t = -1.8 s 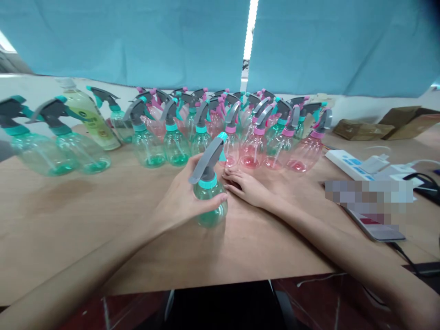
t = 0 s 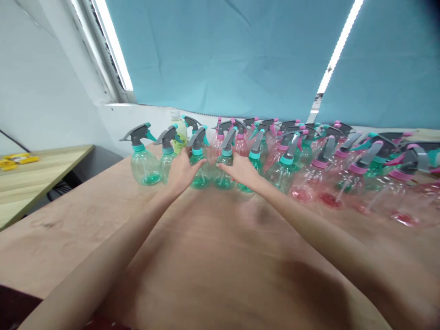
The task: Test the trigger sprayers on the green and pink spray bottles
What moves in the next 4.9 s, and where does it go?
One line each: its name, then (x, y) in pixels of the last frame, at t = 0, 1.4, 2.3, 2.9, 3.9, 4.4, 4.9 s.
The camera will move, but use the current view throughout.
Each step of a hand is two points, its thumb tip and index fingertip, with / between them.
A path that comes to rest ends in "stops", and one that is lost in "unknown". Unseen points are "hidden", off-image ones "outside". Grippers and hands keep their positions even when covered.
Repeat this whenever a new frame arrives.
green spray bottle with grey trigger: (224, 167) (300, 217) (331, 213) stops
left hand: (206, 159)/(192, 150) (317, 194)/(324, 177) (350, 191)/(351, 179) (348, 190)/(351, 182) (347, 193)/(353, 179) (342, 195)/(351, 187) (343, 195)/(346, 194)
right hand: (217, 165)/(228, 152) (296, 243)/(288, 208) (317, 224)/(302, 211) stops

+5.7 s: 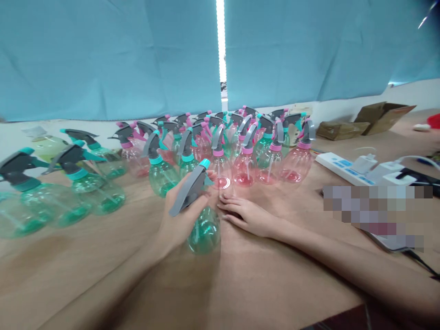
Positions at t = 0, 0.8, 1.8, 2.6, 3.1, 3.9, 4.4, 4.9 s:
left hand: (207, 195)/(213, 178) (211, 196)/(218, 178) (210, 195)/(216, 180) (210, 193)/(216, 179) (208, 195)/(215, 184) (206, 195)/(210, 193) (209, 193)/(216, 179) (209, 194)/(218, 179)

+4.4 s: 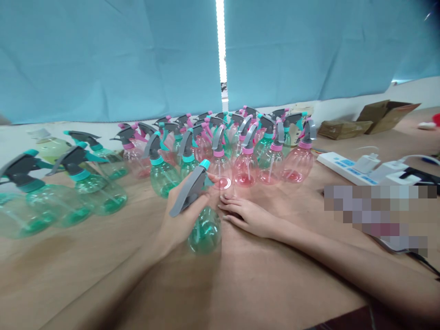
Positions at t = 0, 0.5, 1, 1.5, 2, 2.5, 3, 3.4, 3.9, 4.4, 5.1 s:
left hand: (209, 194)/(216, 180) (209, 194)/(218, 180) (208, 194)/(216, 175) (207, 194)/(212, 175) (206, 196)/(213, 174) (206, 196)/(213, 174) (206, 196)/(214, 173) (209, 196)/(216, 182) (205, 197)/(212, 190) (206, 199)/(210, 194) (209, 195)/(215, 179)

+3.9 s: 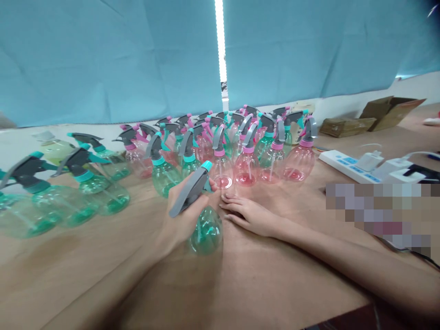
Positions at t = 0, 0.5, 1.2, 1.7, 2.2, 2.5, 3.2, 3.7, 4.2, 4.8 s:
left hand: (206, 197)/(213, 189) (207, 198)/(211, 194) (209, 195)/(216, 178) (208, 194)/(212, 188) (211, 193)/(213, 180) (209, 194)/(211, 185) (210, 192)/(208, 190) (208, 194)/(207, 191) (215, 195)/(214, 174) (209, 195)/(215, 186)

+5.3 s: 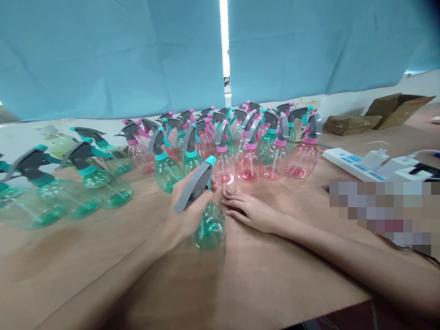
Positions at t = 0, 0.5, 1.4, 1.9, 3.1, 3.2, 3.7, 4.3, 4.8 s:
left hand: (211, 190)/(214, 189) (215, 189)/(219, 173) (217, 185)/(218, 178) (216, 187)/(218, 175) (215, 188)/(214, 177) (214, 189)/(214, 177) (214, 191)/(216, 181) (215, 193)/(216, 185) (216, 191)/(218, 184)

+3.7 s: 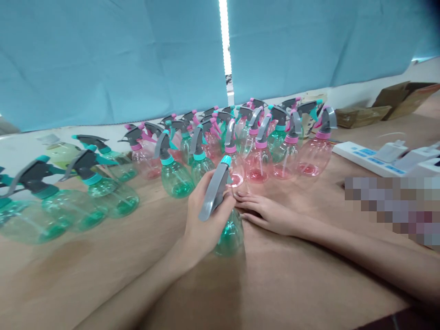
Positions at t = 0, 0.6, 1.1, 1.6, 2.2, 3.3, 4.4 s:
green spray bottle with grey trigger: (226, 217) (225, 216) (225, 218) (224, 219) (224, 217) (208, 219) (144, 186)
left hand: (230, 194)/(232, 183) (231, 196)/(232, 188) (232, 194)/(234, 187) (230, 195)/(230, 194) (233, 191)/(230, 188) (217, 225)/(206, 204) (150, 182)/(137, 173)
right hand: (242, 216)/(231, 206) (241, 217)/(230, 206) (241, 216)/(230, 207) (241, 217)/(230, 208) (241, 216)/(230, 206) (240, 218)/(229, 210) (165, 182)/(179, 159)

